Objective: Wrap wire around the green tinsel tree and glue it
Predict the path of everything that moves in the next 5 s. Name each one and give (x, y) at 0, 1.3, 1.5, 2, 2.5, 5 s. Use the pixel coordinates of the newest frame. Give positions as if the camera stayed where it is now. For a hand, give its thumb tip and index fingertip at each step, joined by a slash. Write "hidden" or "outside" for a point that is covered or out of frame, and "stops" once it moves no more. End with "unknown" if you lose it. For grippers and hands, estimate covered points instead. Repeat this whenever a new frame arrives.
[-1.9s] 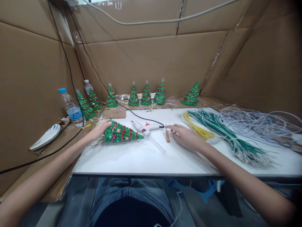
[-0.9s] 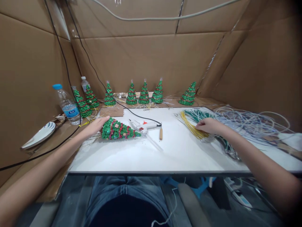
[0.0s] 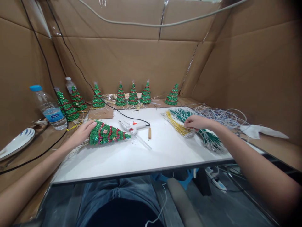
yellow and white wire strand: (185, 127) (138, 121) (126, 120) (116, 129) (104, 129) (100, 132)
left hand: (97, 122)/(99, 123) (97, 122)/(91, 129) (98, 122)/(89, 132) (98, 123)/(92, 134) stops

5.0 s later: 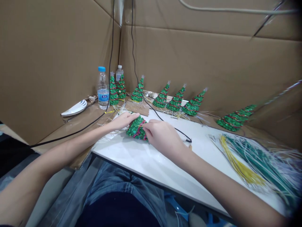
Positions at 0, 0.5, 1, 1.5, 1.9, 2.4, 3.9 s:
yellow and white wire strand: (141, 126) (147, 130) (146, 130) (142, 129) (140, 128) hidden hidden
left hand: (140, 114)/(133, 125) (141, 113)/(131, 124) (142, 113)/(131, 124) (141, 114)/(131, 125) (141, 114)/(131, 126) (131, 124)/(129, 128) (129, 126)/(128, 131)
right hand: (149, 129)/(147, 135) (157, 135)/(154, 140) (154, 135)/(153, 138) (148, 131)/(144, 132) (143, 128)/(141, 131) (143, 128)/(140, 130) (139, 126)/(133, 120)

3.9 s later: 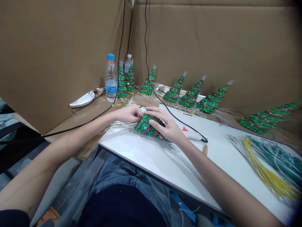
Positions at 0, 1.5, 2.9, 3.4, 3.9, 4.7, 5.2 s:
white hot glue gun: (189, 134) (180, 132) (192, 136) (180, 140) stops
left hand: (138, 121)/(137, 125) (143, 123)/(138, 126) stops
right hand: (149, 121)/(143, 114) (195, 132)/(185, 126) (194, 130)/(190, 125) (192, 128)/(183, 126) (191, 129)/(182, 125) (187, 129)/(181, 123) (194, 129)/(183, 124)

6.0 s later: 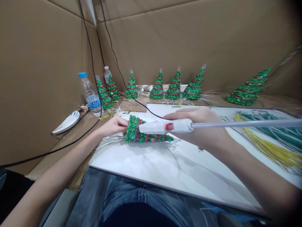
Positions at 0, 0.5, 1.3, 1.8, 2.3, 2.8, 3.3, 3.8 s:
white hot glue gun: (167, 127) (164, 122) (166, 127) (167, 126) (168, 128) (179, 123) (212, 100) (182, 121)
right hand: (168, 124)/(169, 126) (164, 120)/(164, 121) (169, 122)/(167, 121) (169, 121)/(166, 118) (170, 121)/(165, 117) (175, 118)/(168, 110) (206, 101)/(210, 94) (192, 119)/(187, 110)

